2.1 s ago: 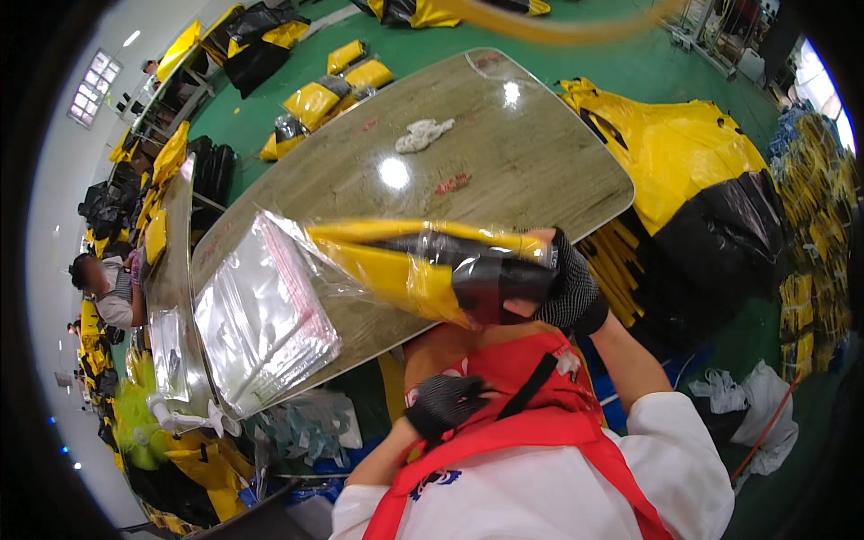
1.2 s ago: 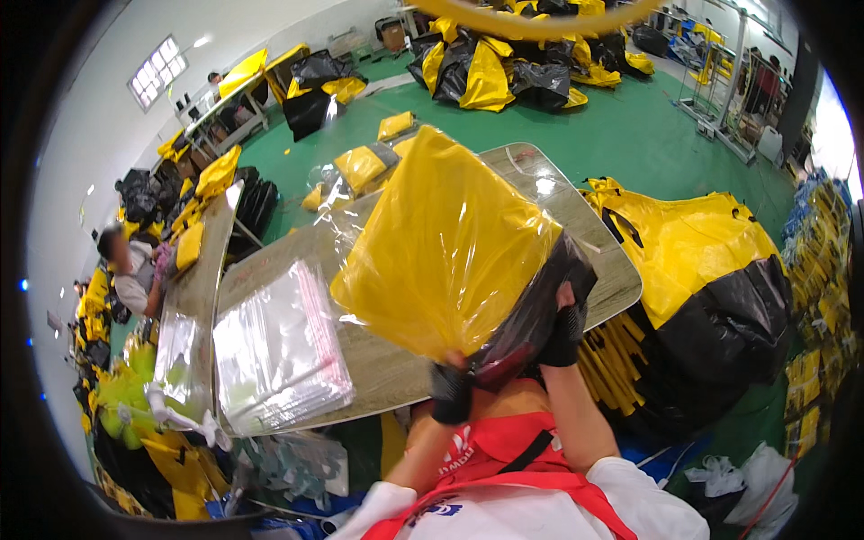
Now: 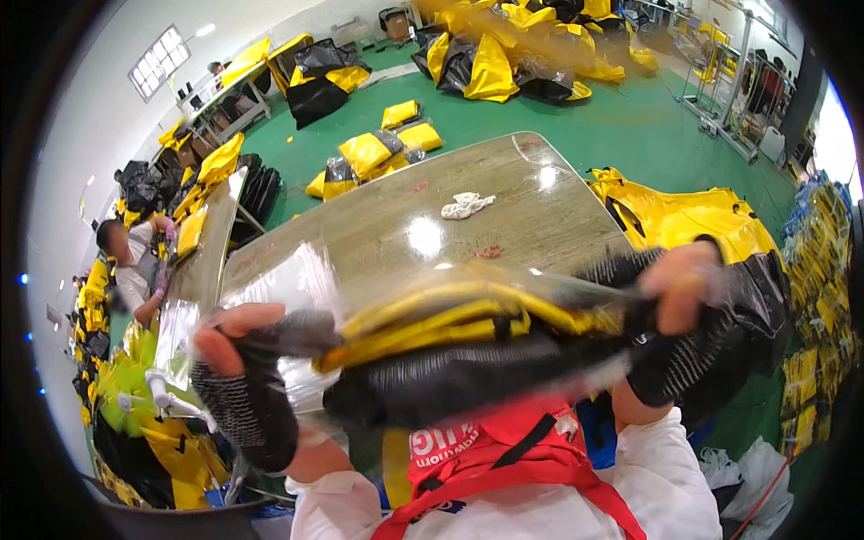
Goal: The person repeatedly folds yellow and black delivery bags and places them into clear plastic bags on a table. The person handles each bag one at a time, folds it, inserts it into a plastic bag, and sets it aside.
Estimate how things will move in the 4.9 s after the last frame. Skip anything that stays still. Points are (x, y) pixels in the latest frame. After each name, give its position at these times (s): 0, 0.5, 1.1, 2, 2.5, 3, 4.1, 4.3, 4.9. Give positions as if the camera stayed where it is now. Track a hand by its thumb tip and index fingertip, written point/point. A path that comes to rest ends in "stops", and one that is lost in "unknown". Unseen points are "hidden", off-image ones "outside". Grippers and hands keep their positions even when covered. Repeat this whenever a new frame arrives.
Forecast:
yellow and black delivery bag in clear plastic: (466, 354) (487, 388) (507, 405) (492, 410) (492, 400) (371, 154) stops
yellow and black delivery bag: (702, 236) (702, 236) (702, 236) (702, 236) (702, 236) (702, 236) (702, 236) (704, 256) (707, 250)
thin clear adhesive backing strip: hidden hidden (419, 275) (455, 263) stops
left hand: (209, 326)/(261, 299) (375, 282)/(395, 288) (379, 282)/(393, 287) (361, 364)/(370, 357) (452, 365)/(437, 336) (345, 209)/(396, 201) (485, 289)/(574, 289) (436, 302)/(552, 279) (399, 338)/(522, 287)
right hand: (616, 215)/(593, 218) (500, 252)/(506, 253) (424, 229)/(425, 228) (550, 335)/(524, 323) (534, 337)/(542, 308) (643, 282)/(599, 263) (661, 308)/(619, 302) (654, 254)/(657, 249) (673, 250)/(679, 255)

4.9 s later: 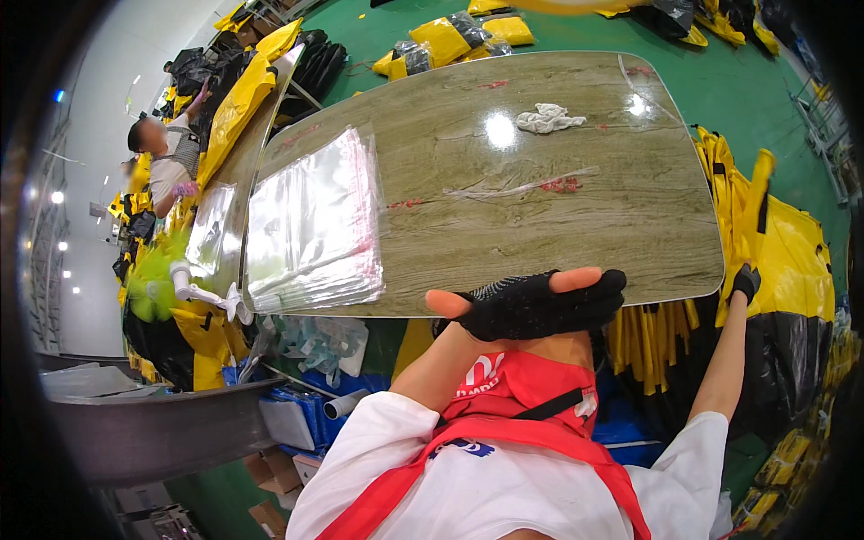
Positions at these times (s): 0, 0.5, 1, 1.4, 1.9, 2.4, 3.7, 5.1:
yellow and black delivery bag: (776, 277) (798, 256) (796, 258) (789, 259) (788, 259) (795, 272) (481, 213) (485, 259)
left hand: (420, 294)/(596, 271) (484, 261)/(545, 269) (466, 269)/(545, 257) (466, 261)/(479, 300) (430, 274)/(434, 341) (455, 278)/(457, 341) (283, 213)/(279, 202) (517, 225)/(512, 180)
right hand: (746, 256)/(749, 263) (788, 289)/(784, 286) (784, 298)/(781, 293) (780, 298)/(777, 293) (774, 298)/(773, 296) (769, 308)/(768, 305) (688, 205)/(698, 218) (614, 276)/(618, 247)

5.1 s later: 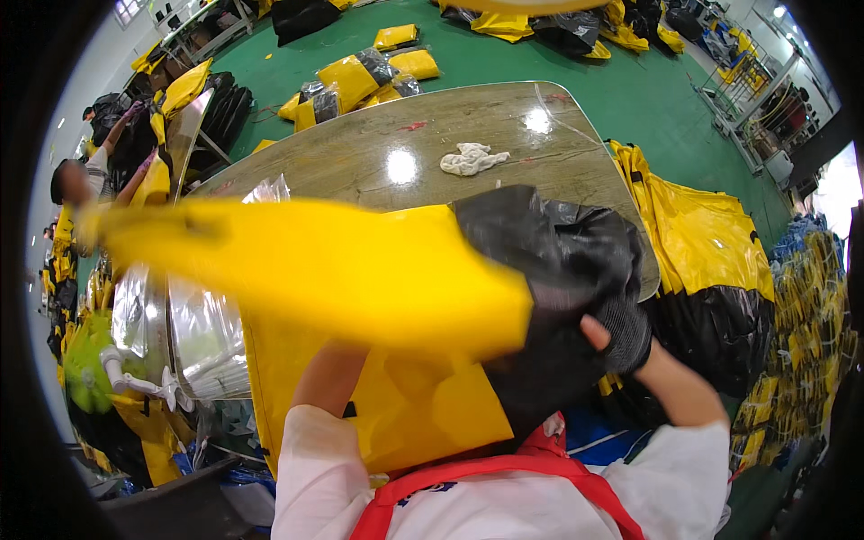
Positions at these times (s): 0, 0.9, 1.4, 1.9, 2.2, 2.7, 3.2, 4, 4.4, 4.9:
yellow and black delivery bag: (432, 310) (447, 334) (452, 323) (463, 340) (463, 325) (431, 322) (460, 309) (482, 298) (410, 313) (382, 329)
left hand: (457, 270)/(446, 225) (288, 276)/(273, 237) (440, 313)/(433, 263) (482, 333)/(492, 283) (517, 366)/(536, 327) (287, 429)/(278, 389) (290, 338)/(259, 310) (553, 286)/(544, 244) (499, 303)/(508, 260) (265, 387)/(257, 375)
right hand: (571, 309)/(570, 282) (592, 235)/(590, 214) (530, 292)/(546, 241) (551, 396)/(544, 387) (570, 300)/(570, 277) (559, 270)/(572, 261) (545, 262)/(565, 244) (652, 264)/(656, 255) (480, 337)/(472, 298) (386, 346)/(383, 302)

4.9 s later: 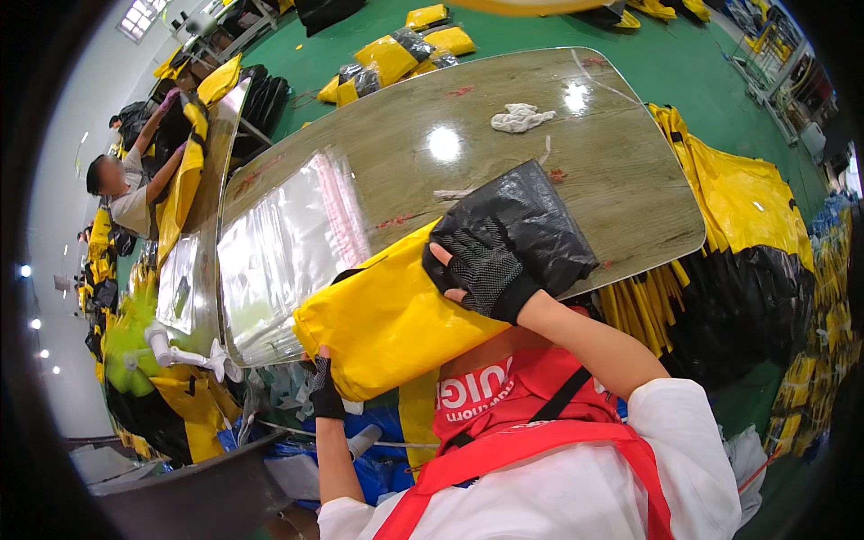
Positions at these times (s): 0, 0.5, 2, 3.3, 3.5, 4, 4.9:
yellow and black delivery bag: (439, 283) (481, 255) (600, 246) (596, 271) (574, 284) (513, 327) (504, 340)
clear plastic bag: (286, 250) (286, 250) (286, 250) (433, 222) (435, 226) (453, 202) (501, 207)
left hand: (319, 350)/(310, 341) (424, 266)/(405, 235) (555, 310)/(549, 319) (471, 264)/(471, 239) (453, 245)/(460, 228) (471, 314)/(471, 270) (428, 319)/(425, 291)
right hand: (444, 295)/(441, 252) (439, 301)/(428, 279) (656, 256)/(648, 236) (659, 264)/(647, 243) (633, 285)/(622, 261) (543, 236)/(543, 239) (576, 279)/(577, 269)

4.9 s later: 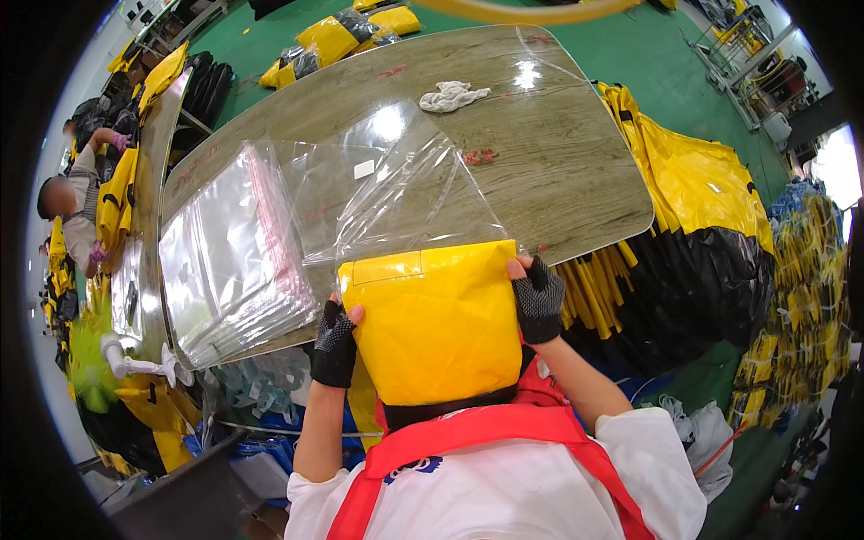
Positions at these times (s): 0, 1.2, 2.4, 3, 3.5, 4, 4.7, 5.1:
yellow and black delivery bag: (435, 331) (447, 344) (445, 347) (440, 259) (459, 228) (495, 167) (471, 221) (434, 225)
clear plastic bag: (412, 196) (424, 225) (430, 274) (443, 263) (431, 247) (604, 167) (742, 402) (527, 398)
left hand: (356, 312)/(355, 282) (391, 335)/(388, 324) (403, 367)/(392, 341) (457, 365)/(452, 339) (552, 339)/(556, 249) (524, 367)/(516, 330) (328, 230)/(324, 180) (307, 231)/(304, 206)
right hand: (510, 266)/(512, 255) (505, 321)/(512, 302) (501, 347)/(497, 321) (509, 317)/(527, 230) (530, 268)/(539, 228) (558, 221)/(573, 149) (577, 170)/(556, 164) (531, 170)/(513, 163)

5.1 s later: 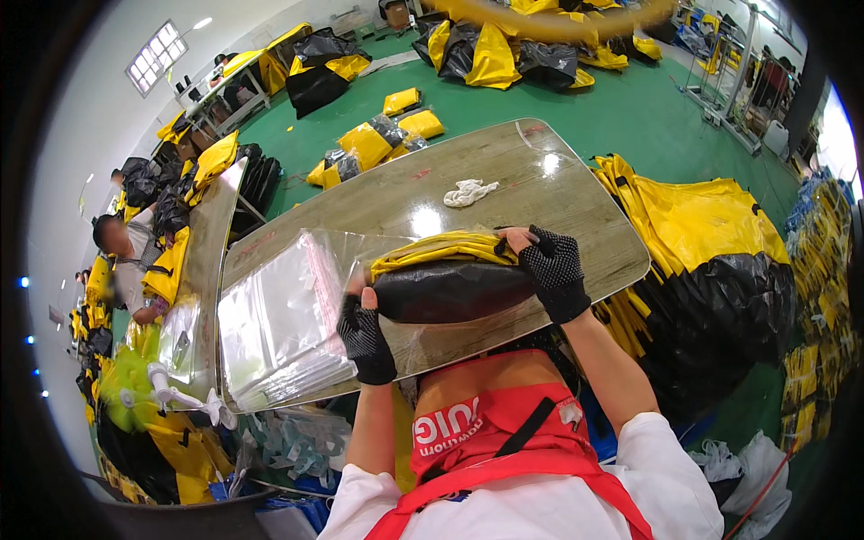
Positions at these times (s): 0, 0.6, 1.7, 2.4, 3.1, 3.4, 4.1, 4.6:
yellow and black delivery bag: (450, 279) (453, 271) (477, 357) (479, 376) (474, 369) (470, 363) (470, 365) (475, 369)
clear plastic bag: (445, 277) (443, 262) (477, 336) (463, 348) (466, 345) (465, 342) (470, 365) (474, 366)
left hand: (360, 284)/(357, 269) (238, 259)/(266, 260) (387, 295)/(396, 302) (442, 333)/(432, 312) (383, 291)/(392, 286) (373, 290)/(391, 286) (382, 361)/(396, 349) (403, 352)/(390, 331)
right hand: (512, 232)/(502, 230) (579, 165)/(559, 171) (519, 269)/(534, 274) (450, 334)/(451, 319) (389, 284)/(391, 281) (454, 185)/(458, 178) (549, 316)/(537, 311) (528, 314)/(529, 292)

